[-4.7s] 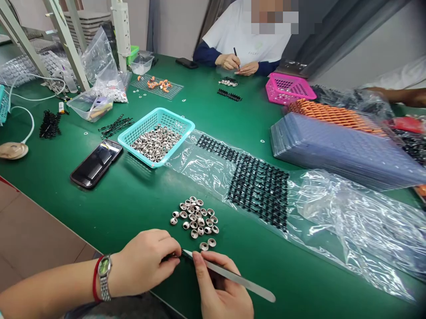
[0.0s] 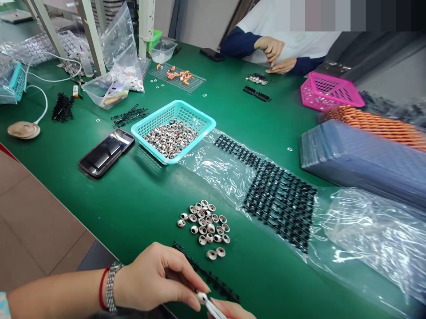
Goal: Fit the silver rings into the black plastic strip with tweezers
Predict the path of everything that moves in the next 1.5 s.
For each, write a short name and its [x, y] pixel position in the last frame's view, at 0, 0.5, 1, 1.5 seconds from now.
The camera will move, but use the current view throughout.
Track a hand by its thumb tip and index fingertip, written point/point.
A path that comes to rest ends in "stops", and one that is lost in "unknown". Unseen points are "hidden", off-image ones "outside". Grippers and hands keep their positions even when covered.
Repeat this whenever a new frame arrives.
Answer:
metal tweezers: hidden hidden [248, 300] [228, 277]
left hand: outside/[210, 297] outside/[206, 296] [164, 155]/[170, 137] [179, 224]/[184, 222]

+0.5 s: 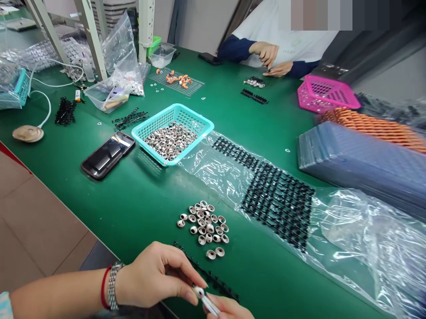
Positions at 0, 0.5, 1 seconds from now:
metal tweezers: hidden [247, 298] [227, 276]
left hand: [215, 318]/[206, 294] [164, 157]/[169, 139] [179, 224]/[184, 222]

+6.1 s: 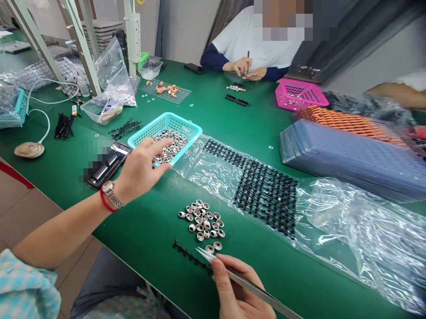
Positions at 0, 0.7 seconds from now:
metal tweezers: [248, 284] [218, 259]
left hand: [169, 167]/[175, 149] [175, 254]/[180, 254]
right hand: [212, 256]/[211, 259] [188, 240]/[188, 249]

